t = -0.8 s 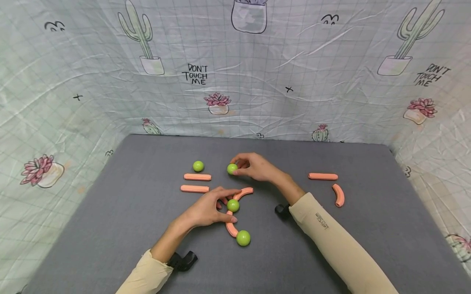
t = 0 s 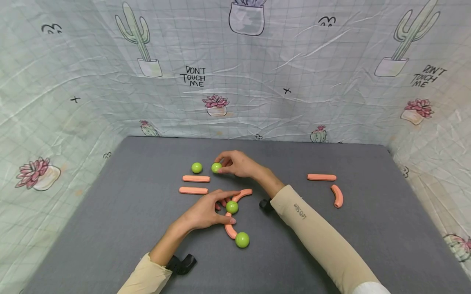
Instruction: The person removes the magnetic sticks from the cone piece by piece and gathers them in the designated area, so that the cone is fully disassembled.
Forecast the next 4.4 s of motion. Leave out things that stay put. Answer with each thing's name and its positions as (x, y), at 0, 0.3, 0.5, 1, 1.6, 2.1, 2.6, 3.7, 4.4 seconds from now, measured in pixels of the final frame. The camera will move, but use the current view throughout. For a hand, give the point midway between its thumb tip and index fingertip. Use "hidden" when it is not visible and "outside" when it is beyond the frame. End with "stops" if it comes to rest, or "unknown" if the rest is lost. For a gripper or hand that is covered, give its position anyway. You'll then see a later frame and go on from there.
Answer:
curved salmon-pink stick: (242, 194) (242, 194) (243, 193) (242, 193) (244, 192) (245, 192) (252, 191) (260, 196) (276, 192)
green ball: (232, 207) (232, 207) (232, 207) (232, 207) (233, 205) (235, 202) (238, 195) (240, 193) (241, 193)
curved salmon-pink stick: (229, 227) (229, 227) (229, 227) (229, 227) (228, 226) (229, 221) (225, 207) (229, 204) (230, 204)
green ball: (242, 239) (242, 239) (242, 240) (242, 239) (241, 239) (240, 236) (226, 224) (228, 221) (230, 222)
left hand: (237, 208) (236, 208) (236, 208) (236, 207) (236, 205) (236, 201) (237, 196) (241, 195) (241, 195)
right hand: (214, 168) (210, 168) (210, 168) (215, 168) (235, 175) (243, 187) (250, 192) (255, 197) (267, 189)

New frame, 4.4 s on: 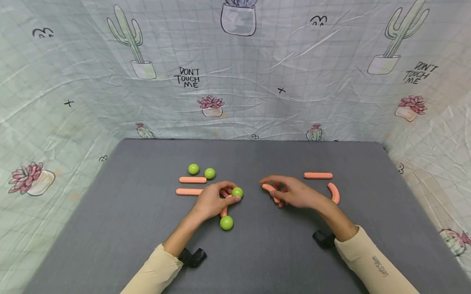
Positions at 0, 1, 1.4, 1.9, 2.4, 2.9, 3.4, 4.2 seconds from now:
curved salmon-pink stick: (272, 191) (293, 186) (304, 185) (314, 188) (320, 190) (322, 191) (323, 191) hidden
left hand: (237, 195) (237, 196) (237, 196) (237, 196) (237, 196) (237, 196) (235, 197) (227, 201)
right hand: (263, 189) (287, 190) (299, 188) (307, 189) (310, 191) (311, 191) (311, 192) (296, 182)

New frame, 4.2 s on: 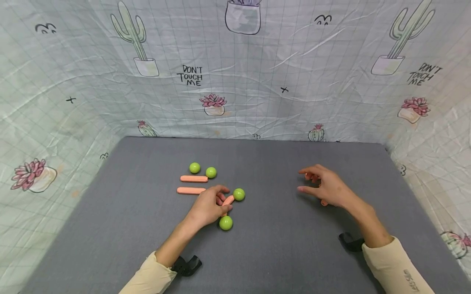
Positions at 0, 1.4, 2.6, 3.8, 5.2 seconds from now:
green ball: (238, 194) (249, 195) (253, 191) (239, 175) (225, 167)
right hand: (298, 182) (253, 196) (250, 193) (237, 176) (223, 167)

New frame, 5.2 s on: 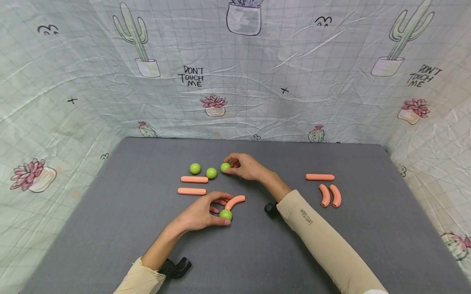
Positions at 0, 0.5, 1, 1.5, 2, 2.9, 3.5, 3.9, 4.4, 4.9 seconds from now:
curved salmon-pink stick: (234, 201) (235, 200) (239, 198) (243, 196) (247, 196) (253, 197) (256, 199) (261, 200) (270, 193) (275, 192)
green ball: (226, 216) (227, 214) (228, 210) (230, 206) (233, 203) (238, 198) stops
left hand: (230, 210) (230, 210) (231, 208) (233, 205) (235, 202) (238, 199) stops
right hand: (223, 168) (227, 169) (238, 176) (247, 193) (249, 198) (254, 202) (254, 201) (256, 199) (262, 192) (268, 195)

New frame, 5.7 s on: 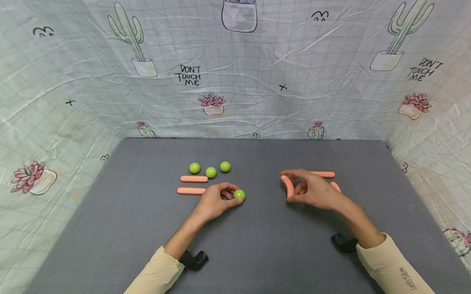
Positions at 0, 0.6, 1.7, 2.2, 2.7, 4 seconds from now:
curved salmon-pink stick: (289, 185) (300, 186) (313, 190) stops
green ball: (239, 195) (239, 195) (239, 195) (239, 195) (239, 195) (227, 180)
left hand: (239, 197) (239, 197) (239, 197) (239, 197) (239, 197) (226, 181)
right hand: (284, 188) (295, 187) (307, 189) (309, 193) (308, 193) (305, 188)

